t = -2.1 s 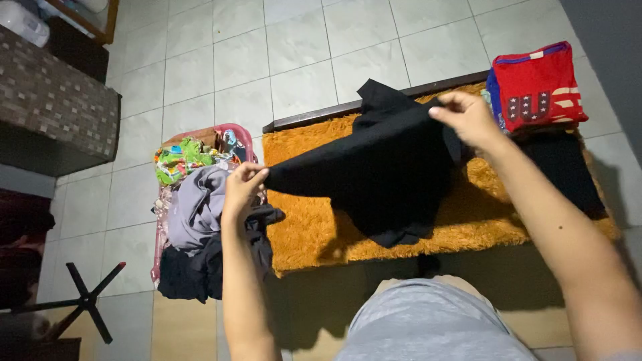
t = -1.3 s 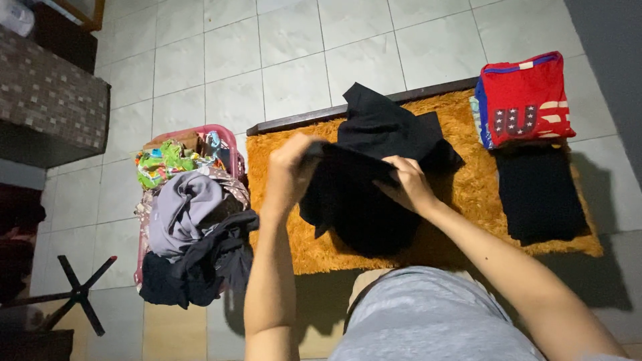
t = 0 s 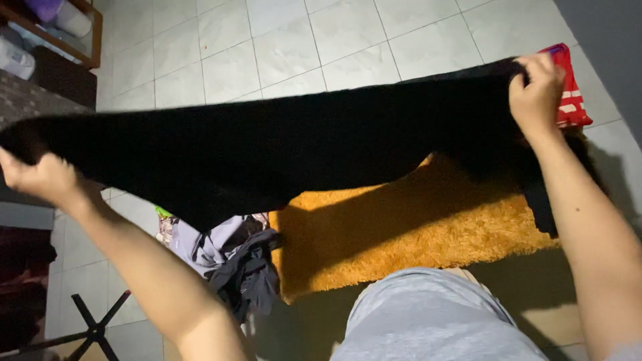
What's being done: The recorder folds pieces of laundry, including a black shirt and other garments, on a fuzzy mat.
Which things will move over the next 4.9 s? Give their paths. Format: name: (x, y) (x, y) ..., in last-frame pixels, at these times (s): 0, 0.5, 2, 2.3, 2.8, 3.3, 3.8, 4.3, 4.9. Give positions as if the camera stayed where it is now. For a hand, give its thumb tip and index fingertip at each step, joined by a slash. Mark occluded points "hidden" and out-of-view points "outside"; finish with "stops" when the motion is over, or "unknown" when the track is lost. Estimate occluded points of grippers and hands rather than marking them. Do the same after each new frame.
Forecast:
black cloth garment: (286, 145) (361, 171) (386, 171) (382, 179) (373, 181) stops
left hand: (40, 148)/(22, 127) (192, 237)/(189, 239) (380, 219)/(382, 209) (411, 249)/(397, 246) (429, 247)/(418, 242) (428, 235)/(425, 232) (421, 250)/(417, 248) (419, 236)/(402, 228) (422, 195)/(417, 209)
right hand: (524, 83)/(519, 74) (441, 197)/(441, 195) (480, 199)/(475, 195) (493, 210)/(484, 198) (478, 169)/(477, 164) (478, 157)/(479, 156) (483, 125)/(473, 127) (486, 159)/(475, 148) (478, 155)/(468, 139)

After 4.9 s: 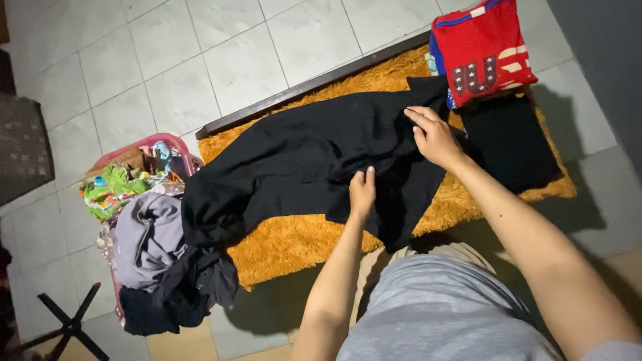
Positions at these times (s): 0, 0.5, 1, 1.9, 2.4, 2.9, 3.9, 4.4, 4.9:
black cloth garment: (321, 160) (320, 156) (322, 158) (323, 161) (321, 167) (318, 165) (326, 171) (318, 161) (296, 159)
left hand: (371, 168)/(367, 182) (361, 154)/(380, 159) (342, 164)/(361, 165) (400, 163)/(398, 160) (404, 159)/(403, 153) (404, 153)/(401, 151) (321, 135)/(318, 131) (269, 108)/(269, 101) (351, 158)/(353, 152)
right hand: (416, 127)/(406, 111) (410, 165)/(406, 142) (437, 134)/(432, 128) (427, 136)/(419, 132) (405, 146)/(402, 143) (408, 156)/(403, 147) (396, 227)/(404, 230) (399, 210)/(402, 211) (379, 144)/(373, 151)

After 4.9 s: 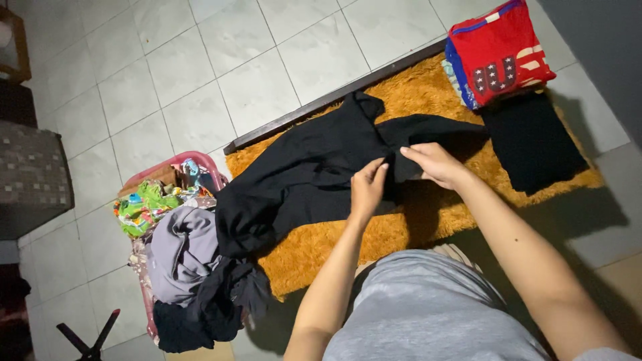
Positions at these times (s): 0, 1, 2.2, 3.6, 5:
black cloth garment: (326, 168) (318, 173) (316, 172) (313, 171) (335, 154)
left hand: (383, 165)/(383, 159) (375, 161)/(378, 161) (386, 165)/(391, 168) (363, 220)/(364, 212) (331, 121)/(335, 102)
right hand: (407, 149)/(401, 157) (396, 166)/(394, 162) (393, 165)/(390, 161) (403, 191)/(403, 185) (423, 125)/(414, 110)

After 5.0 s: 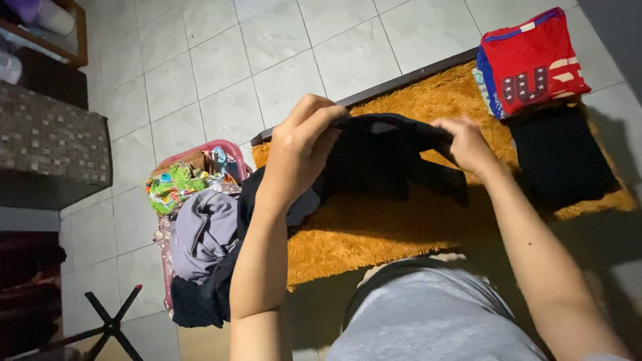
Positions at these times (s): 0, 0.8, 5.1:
black cloth garment: (346, 160) (345, 155) (433, 167)
left hand: (337, 127)/(341, 111) (321, 98)/(322, 85) outside/(289, 351)
right hand: (439, 140)/(430, 124) (436, 189)/(437, 166) outside

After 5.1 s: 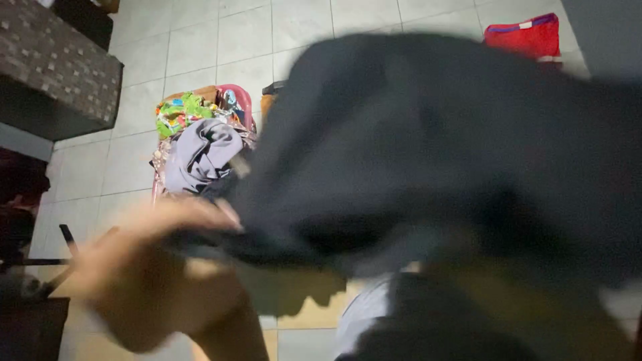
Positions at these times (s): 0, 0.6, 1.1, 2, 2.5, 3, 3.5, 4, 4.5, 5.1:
black cloth garment: (421, 150) (405, 205) (416, 170) (399, 177) (399, 182) (393, 120) (399, 171) (397, 178) (396, 159) (396, 169)
left hand: (269, 257)/(266, 230) (302, 273)/(303, 266) (332, 119)/(328, 121) (337, 171)/(324, 175) (343, 176)/(346, 183) (311, 95)/(318, 105) (337, 206)/(337, 213) (335, 184)/(334, 198) (335, 150)/(333, 149) (340, 179)/(326, 184)
right hand: (616, 291)/(607, 277) (587, 266)/(583, 252) (485, 103)/(489, 98) (451, 161)/(469, 155) (445, 176)/(460, 181) (464, 96)/(464, 102) (459, 205)/(463, 210) (449, 183)/(463, 201) (455, 147)/(465, 147) (450, 193)/(470, 181)

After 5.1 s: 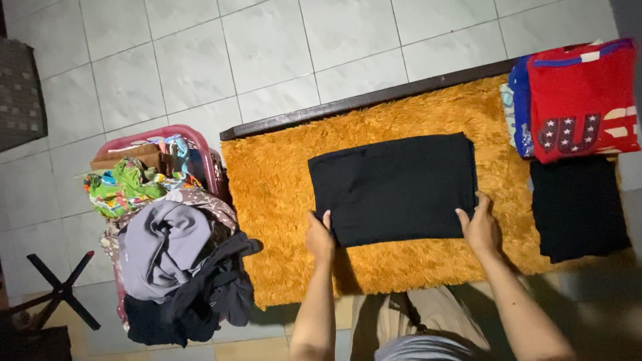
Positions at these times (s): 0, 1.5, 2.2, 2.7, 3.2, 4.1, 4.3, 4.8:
black cloth garment: (393, 190) (394, 188) (361, 187) (356, 196) (360, 197) (388, 235) (387, 231) (387, 226)
left hand: (329, 214)/(313, 216) (402, 224)/(395, 197) (322, 187)/(347, 189) (332, 204)/(317, 196) (341, 217)/(340, 219) (362, 252)/(357, 251) (367, 252)/(353, 247) (344, 244)/(339, 233)
right hand: (457, 213)/(479, 195) (450, 208)/(473, 194) (352, 238)/(349, 194) (363, 234)/(364, 202) (387, 223)/(405, 208) (389, 230)/(386, 197) (434, 244)/(402, 234) (441, 247)/(403, 239)

